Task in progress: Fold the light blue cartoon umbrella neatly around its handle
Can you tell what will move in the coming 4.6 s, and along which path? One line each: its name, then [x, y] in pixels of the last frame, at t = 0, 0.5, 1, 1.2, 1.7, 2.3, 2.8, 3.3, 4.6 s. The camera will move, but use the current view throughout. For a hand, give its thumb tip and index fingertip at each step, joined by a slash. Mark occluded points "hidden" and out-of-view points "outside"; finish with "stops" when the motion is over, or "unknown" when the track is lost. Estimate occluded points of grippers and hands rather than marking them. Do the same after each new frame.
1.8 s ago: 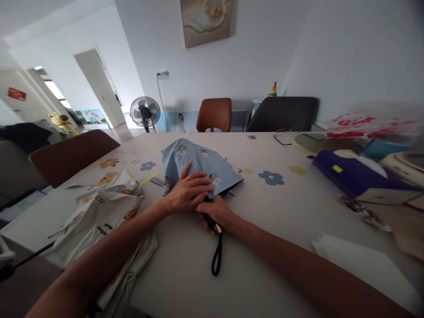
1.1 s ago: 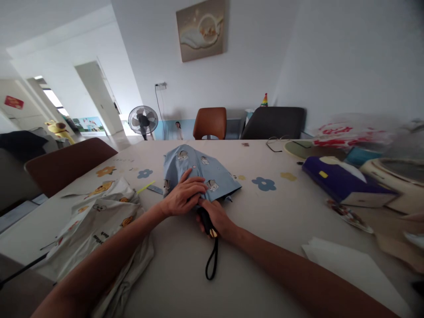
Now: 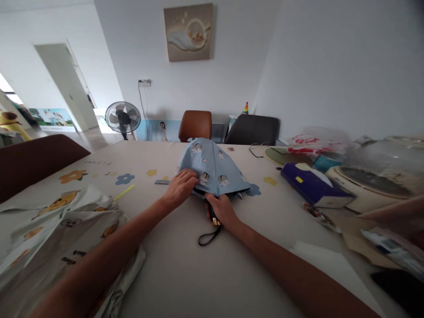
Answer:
light blue cartoon umbrella: [211, 173] [210, 172] [210, 172] [211, 172] [207, 172] [208, 171] [204, 171] [201, 171] [212, 166]
left hand: [195, 182]/[198, 184] [194, 181]/[196, 184] [199, 191]/[201, 184] [203, 196]/[210, 185] [203, 197]/[211, 190] [189, 175]/[191, 166] [181, 165]/[181, 168] [177, 151]/[176, 148] [209, 170]/[197, 160]
right hand: [205, 194]/[207, 207] [214, 187]/[207, 204] [213, 187]/[208, 203] [214, 187]/[208, 201] [206, 197]/[206, 208] [205, 200]/[206, 210] [205, 200]/[207, 211] [203, 202]/[206, 212] [201, 203]/[205, 208]

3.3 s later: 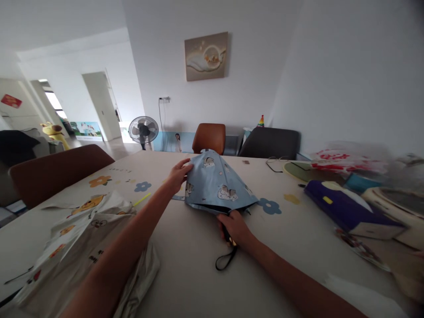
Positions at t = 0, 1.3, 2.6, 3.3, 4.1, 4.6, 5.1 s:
light blue cartoon umbrella: [216, 185] [228, 179] [227, 185] [218, 185] [226, 187] [220, 189] [216, 189]
left hand: [194, 164]/[192, 160] [225, 184]/[213, 173] [215, 177]/[205, 170] [263, 209]/[270, 203] [250, 166]/[255, 167] [189, 183]/[195, 181] [183, 208]/[193, 211]
right hand: [218, 217]/[221, 228] [216, 217]/[220, 223] [212, 217]/[215, 226] [206, 223]/[212, 233] [206, 221]/[210, 231] stops

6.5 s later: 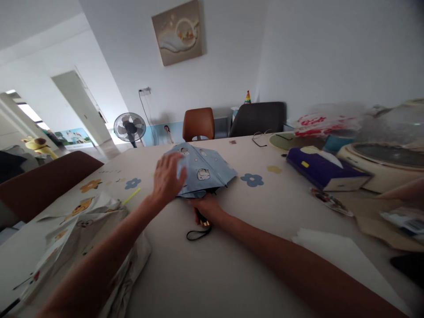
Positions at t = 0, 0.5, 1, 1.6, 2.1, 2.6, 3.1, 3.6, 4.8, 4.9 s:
light blue cartoon umbrella: [199, 174] [200, 171] [198, 171] [196, 174] [195, 174] [194, 172] [189, 174] [202, 164] [202, 171] [200, 174]
left hand: [184, 169]/[184, 157] [196, 188]/[198, 192] [201, 181]/[209, 168] [208, 178]/[202, 181] [202, 183]/[202, 186] [198, 183]/[202, 185] [195, 186]/[196, 186] [198, 160]/[191, 153] [194, 160]/[191, 158] [187, 155]/[186, 154]
right hand: [190, 202]/[194, 209] [191, 203]/[194, 208] [189, 203]/[194, 208] [190, 205]/[193, 209] [188, 204]/[194, 210] [196, 191]/[194, 206] [188, 196]/[192, 208] [190, 198]/[194, 203] [187, 209]/[195, 217] [185, 212]/[192, 220]

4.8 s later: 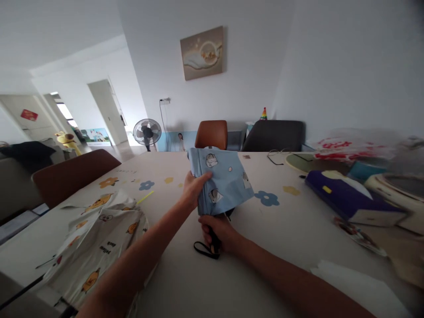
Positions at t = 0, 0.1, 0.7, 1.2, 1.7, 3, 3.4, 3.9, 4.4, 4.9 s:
light blue cartoon umbrella: [217, 184] [215, 186] [206, 193] [211, 194] [208, 192] [208, 191] [210, 188] [212, 189] [208, 198] [207, 193]
left hand: [211, 172]/[208, 170] [205, 167]/[203, 165] [183, 160]/[182, 164] [203, 164]/[201, 155] [216, 148]/[210, 148] [214, 150]/[214, 144] [220, 149]/[218, 143] [224, 146]/[226, 143] unknown
right hand: [199, 219]/[206, 229] [197, 223]/[204, 232] [193, 234]/[200, 242] [193, 228]/[198, 234] [194, 232]/[198, 237] [194, 231]/[198, 236] [194, 230]/[199, 236] stops

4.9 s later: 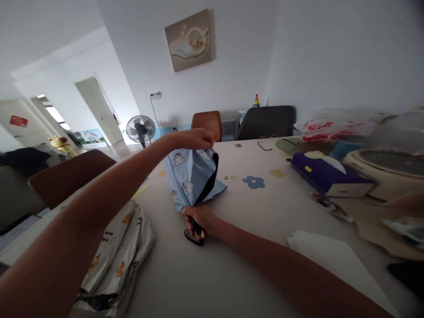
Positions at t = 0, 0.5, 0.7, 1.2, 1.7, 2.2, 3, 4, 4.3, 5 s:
light blue cartoon umbrella: [193, 180] [187, 181] [186, 183] [184, 185] [185, 185] [187, 183] [197, 173] [197, 173] [194, 177] [202, 177]
left hand: [207, 148]/[210, 151] [148, 169]/[152, 172] [151, 181]/[153, 183] [188, 188]/[196, 184] [189, 190]/[197, 186] [179, 172]/[184, 163] [191, 168]/[191, 166] [190, 166]/[188, 164] [187, 169]/[186, 167] [184, 166]/[179, 161]

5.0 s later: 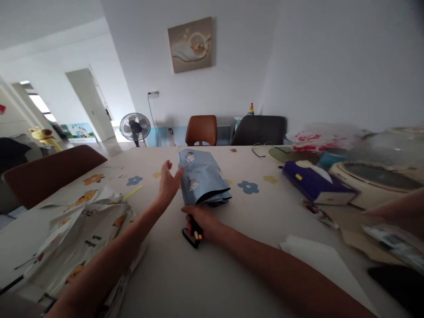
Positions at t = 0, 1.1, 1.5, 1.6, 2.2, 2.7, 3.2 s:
light blue cartoon umbrella: [201, 180] [199, 184] [190, 183] [188, 183] [185, 183] [190, 184] [199, 183]
left hand: [183, 169]/[177, 163] [193, 147]/[198, 153] [147, 163]/[152, 169] [144, 169]/[149, 174] [147, 185]/[146, 189] [148, 184]/[155, 186] [193, 167]/[181, 158]
right hand: [183, 210]/[188, 216] [182, 214]/[188, 216] [182, 213]/[188, 215] [182, 213]/[189, 215] [180, 202]/[188, 211] [184, 204]/[186, 209] [183, 211]/[187, 215]

